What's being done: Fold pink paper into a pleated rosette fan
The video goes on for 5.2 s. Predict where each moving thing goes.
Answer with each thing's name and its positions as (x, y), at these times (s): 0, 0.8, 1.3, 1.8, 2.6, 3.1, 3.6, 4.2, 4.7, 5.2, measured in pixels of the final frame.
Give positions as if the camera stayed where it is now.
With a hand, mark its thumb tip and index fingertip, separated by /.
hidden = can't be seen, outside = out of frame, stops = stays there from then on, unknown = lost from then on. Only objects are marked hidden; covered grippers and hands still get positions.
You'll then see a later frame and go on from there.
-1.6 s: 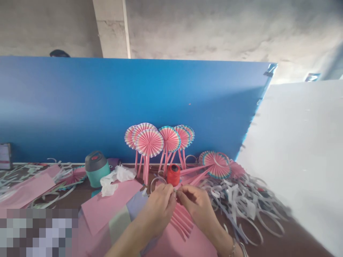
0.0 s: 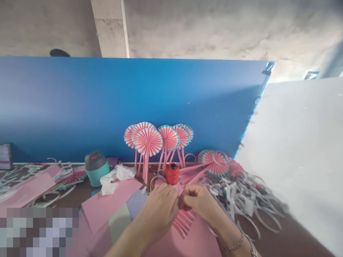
pleated pink paper: (179, 190) (179, 190) (179, 190) (180, 191) (180, 191) (180, 191) (192, 171) (167, 174) (165, 178) (156, 174)
left hand: (172, 200)/(173, 207) (174, 201)/(175, 208) (173, 201)/(175, 208) (174, 202)/(175, 209) (174, 199)/(175, 208) (173, 199)/(173, 208) (135, 171)/(134, 177) (160, 174)/(165, 178) (153, 177)/(153, 167) (156, 177)/(157, 166)
right hand: (185, 201)/(182, 205) (186, 200)/(182, 204) (185, 200)/(182, 204) (186, 202)/(182, 206) (186, 201)/(182, 204) (185, 202)/(182, 204) (215, 166)/(217, 167) (188, 177)/(188, 180) (184, 181)/(184, 187) (172, 206)/(177, 193)

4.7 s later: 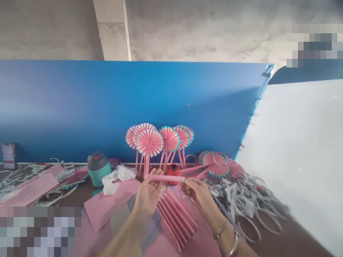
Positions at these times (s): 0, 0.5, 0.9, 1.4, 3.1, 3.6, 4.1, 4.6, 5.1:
pleated pink paper: (166, 178) (157, 174) (154, 166) (156, 176) (166, 204) stops
pleated pink paper: (176, 218) (176, 218) (170, 206) (183, 197) (178, 208) (178, 208) (179, 208) (179, 209) (181, 210)
left hand: (154, 177)/(154, 168) (157, 177)/(159, 167) (164, 190)/(174, 176) (147, 168)/(147, 163) (167, 177)/(168, 189) unknown
right hand: (184, 181)/(184, 187) (173, 206)/(178, 193) (180, 215)/(174, 195) (181, 197)/(177, 190) (173, 189)/(173, 192) (174, 189)/(175, 194) (173, 190)/(174, 195) stops

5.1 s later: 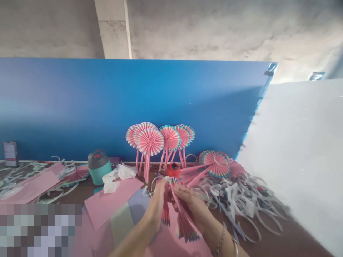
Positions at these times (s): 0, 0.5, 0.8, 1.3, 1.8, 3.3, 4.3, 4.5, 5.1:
pleated pink paper: (166, 204) (167, 211) (166, 210) (161, 192) (159, 188) (159, 189) stops
pleated pink paper: (181, 210) (182, 213) (180, 213) (164, 191) (161, 188) (161, 189) stops
left hand: (169, 179)/(176, 191) (179, 184)/(177, 187) (173, 181)/(173, 185) (156, 168)/(160, 171) (153, 165)/(154, 168) (153, 167)/(156, 169) (154, 166)/(155, 169) (155, 167)/(156, 170) (151, 167)/(156, 174)
right hand: (174, 190)/(173, 196) (172, 192)/(171, 196) (169, 196)/(170, 196) (168, 200)/(172, 205) (167, 203)/(171, 206) (169, 205)/(171, 211) (166, 203)/(169, 216) (167, 204)/(168, 216) (165, 203)/(167, 215)

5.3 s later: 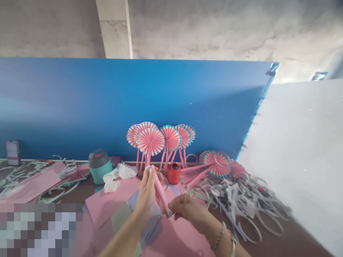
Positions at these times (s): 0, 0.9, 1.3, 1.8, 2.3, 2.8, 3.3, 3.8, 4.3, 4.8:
pleated pink paper: (160, 191) (159, 190) (159, 190) (160, 193) (158, 192) (162, 187) (161, 185) (161, 187) (163, 180) (166, 181)
pleated pink paper: (162, 191) (161, 190) (161, 190) (162, 193) (160, 192) (165, 187) (164, 185) (163, 187) (164, 180) (167, 181)
left hand: (153, 168)/(157, 172) (154, 167)/(157, 170) (153, 166)/(154, 169) (152, 166)/(156, 170) (155, 167)/(154, 171) (161, 172)/(160, 170) (163, 176)/(161, 166) (166, 178)/(162, 170) (169, 187)/(166, 171) (170, 179)/(165, 171)
right hand: (167, 206)/(167, 216) (166, 204)/(171, 214) (166, 201)/(169, 214) (171, 192)/(166, 187) (163, 206)/(156, 209) (167, 202)/(159, 205) (170, 194)/(169, 182) (173, 196)/(167, 198) (175, 192)/(172, 194) (170, 198)/(173, 190)

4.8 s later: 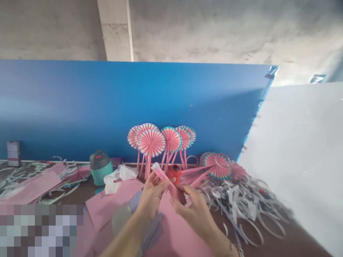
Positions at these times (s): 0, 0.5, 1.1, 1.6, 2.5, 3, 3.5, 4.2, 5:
pleated pink paper: (167, 182) (164, 181) (167, 181) (167, 182) (172, 176) (181, 180) (180, 180) (162, 194) (151, 189)
pleated pink paper: (168, 182) (165, 181) (168, 182) (168, 182) (173, 176) (182, 180) (182, 179) (163, 195) (152, 189)
left hand: (172, 181)/(165, 172) (165, 178)/(160, 176) (156, 169)/(154, 171) (153, 168)/(154, 171) (171, 174)/(175, 179) (164, 161)/(165, 168) (165, 177)/(168, 182) (167, 202)/(167, 199) (154, 194)/(154, 193)
right hand: (172, 200)/(174, 192) (178, 192)/(176, 192) (180, 193)/(179, 195) (181, 192)/(181, 196) (183, 195)/(178, 198) (191, 195)/(188, 196) (192, 199)/(189, 199) (169, 217)/(167, 216) (163, 182)/(160, 181)

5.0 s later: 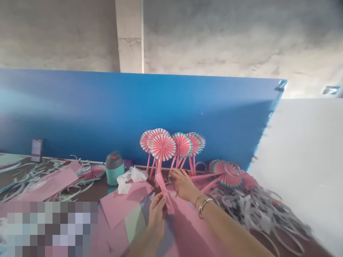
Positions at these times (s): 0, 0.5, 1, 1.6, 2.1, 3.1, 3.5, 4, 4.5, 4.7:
pleated pink paper: (164, 191) (165, 193) (164, 192) (164, 190) (181, 207) (185, 215) (189, 217) (187, 216) (180, 204) (177, 199)
pleated pink paper: (165, 191) (166, 193) (165, 192) (165, 190) (182, 207) (186, 215) (189, 217) (188, 216) (181, 205) (178, 199)
left hand: (168, 196)/(166, 196) (168, 196)/(166, 196) (168, 197)/(167, 197) (169, 197)/(167, 198) (182, 208)/(180, 206) (187, 217)/(181, 217) (190, 215)/(184, 217) (189, 212)/(184, 218) unknown
right hand: (174, 186)/(171, 185) (177, 186)/(175, 188) (190, 152)/(188, 155) (202, 172)/(203, 176) (194, 209)/(194, 211) (189, 215)/(193, 219) (189, 214)/(192, 216) (189, 213)/(192, 217) (195, 213)/(198, 217) (196, 217)/(195, 218)

